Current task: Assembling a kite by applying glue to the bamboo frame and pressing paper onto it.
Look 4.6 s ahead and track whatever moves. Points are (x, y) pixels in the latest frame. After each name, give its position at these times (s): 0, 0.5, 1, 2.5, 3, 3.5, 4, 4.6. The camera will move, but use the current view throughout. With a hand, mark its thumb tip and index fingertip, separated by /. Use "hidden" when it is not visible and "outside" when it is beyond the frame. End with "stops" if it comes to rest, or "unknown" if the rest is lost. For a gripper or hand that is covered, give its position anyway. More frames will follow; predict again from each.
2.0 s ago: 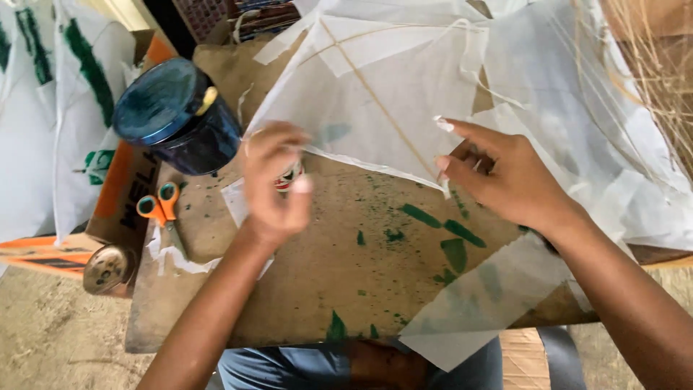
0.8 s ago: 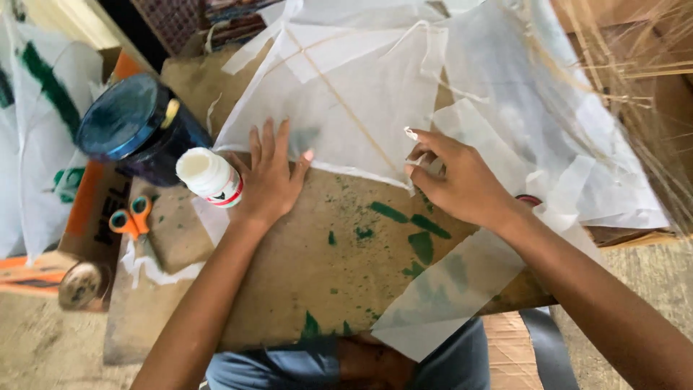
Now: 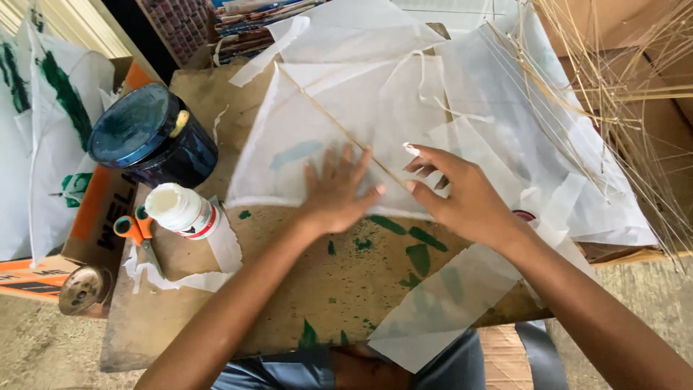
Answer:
white paper kite with bamboo frame: (344, 135) (364, 154) (354, 198) (343, 214) stops
long thin white paper strip: (422, 92) (422, 92) (422, 92) (417, 83) (404, 82) (312, 101) (294, 100) (294, 100)
left hand: (384, 184)/(368, 148) (386, 142)/(383, 117) (393, 195)/(381, 166) (379, 121)/(379, 96) (372, 117)/(369, 119) (254, 78)/(252, 78) (315, 58)/(301, 45) (388, 124)/(386, 104)
right hand: (411, 185)/(408, 149) (441, 155)/(443, 125) (432, 150)/(427, 119) (443, 104)/(452, 55) (427, 121)/(434, 64) (420, 132)/(435, 74) (416, 133)/(416, 95) (405, 131)/(415, 108)

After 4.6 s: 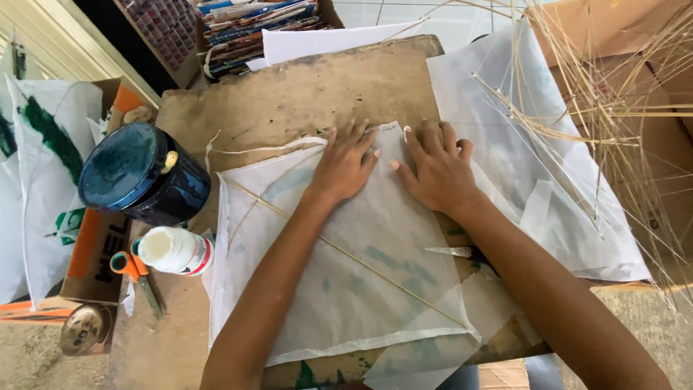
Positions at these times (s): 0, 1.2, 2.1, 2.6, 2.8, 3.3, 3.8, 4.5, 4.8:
right hand: (396, 162)/(406, 135) (390, 175)/(402, 144) (386, 163)/(400, 135) (385, 159)/(395, 136) (387, 145)/(399, 124) (390, 148)/(400, 132) (383, 152)/(394, 130) (389, 167)/(407, 139) (394, 176)/(414, 139)

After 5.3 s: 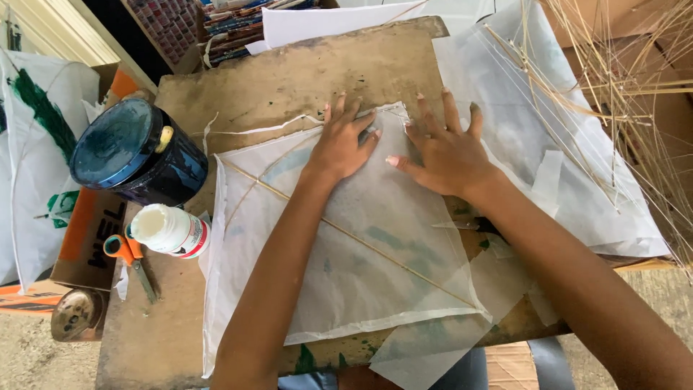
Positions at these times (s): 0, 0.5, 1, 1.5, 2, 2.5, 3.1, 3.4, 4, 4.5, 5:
left hand: (379, 133)/(377, 113) (384, 135)/(378, 113) (383, 137)/(378, 112) (376, 115)/(369, 87) (399, 140)/(386, 113) (405, 132)/(393, 105) (396, 136)/(398, 114) (394, 134)/(398, 113) (396, 135)/(398, 113) (395, 119)/(390, 82) (417, 159)/(423, 136)
right hand: (391, 158)/(411, 130) (391, 160)/(411, 124) (401, 190)/(424, 158) (408, 198)/(434, 156) (422, 195)/(443, 155) (422, 188)/(441, 151) (400, 133)/(411, 107) (395, 137)/(409, 101) (409, 170)/(429, 140) (413, 198)/(436, 162) (417, 182)/(433, 147)

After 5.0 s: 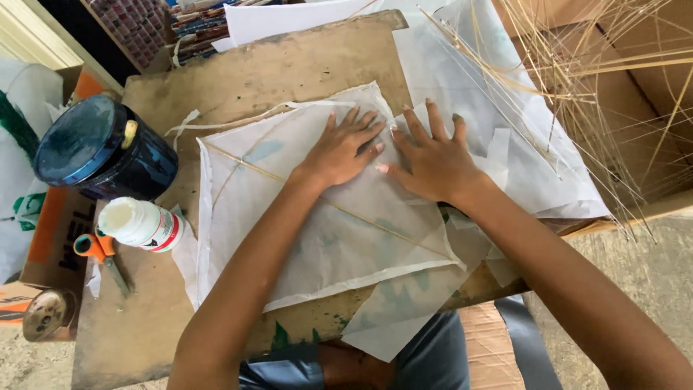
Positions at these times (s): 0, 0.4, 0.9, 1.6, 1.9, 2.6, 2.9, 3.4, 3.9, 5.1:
left hand: (382, 146)/(387, 125) (381, 147)/(384, 127) (379, 148)/(386, 126) (379, 148)/(386, 127) (378, 147)/(387, 127) (376, 144)/(387, 124) (380, 145)/(386, 125) (390, 156)/(392, 135) (390, 157)/(392, 137) (396, 156)/(392, 138)
right hand: (382, 166)/(397, 134) (386, 179)/(409, 149) (394, 166)/(403, 138) (433, 181)/(416, 156) (426, 152)/(407, 132) (444, 195)/(417, 175) (446, 192)/(419, 168) (424, 187)/(406, 167) (430, 165)/(427, 170) (475, 229)/(433, 190)

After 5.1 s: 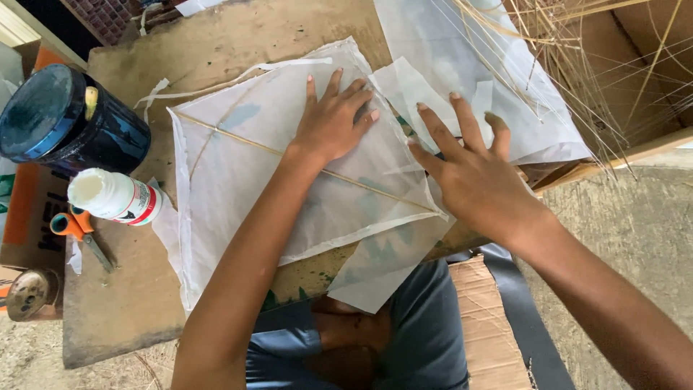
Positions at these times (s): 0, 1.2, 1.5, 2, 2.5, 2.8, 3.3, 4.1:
white glue bottle with red label: (116, 198) (113, 200) (142, 188) (153, 195) (129, 181) (120, 185) stops
left hand: (376, 112)/(371, 95) (45, 193)/(83, 184) (73, 171)/(127, 161) (87, 185)/(133, 174) (51, 178)/(106, 160) outside (366, 131)/(374, 117) (389, 143)/(392, 117)
right hand: (457, 179)/(414, 142) (119, 219)/(93, 199) (158, 219)/(142, 209) (174, 219)/(162, 196) (165, 220)/(131, 190) (215, 196)/(186, 152) (430, 154)/(415, 125) (410, 178)/(413, 144)

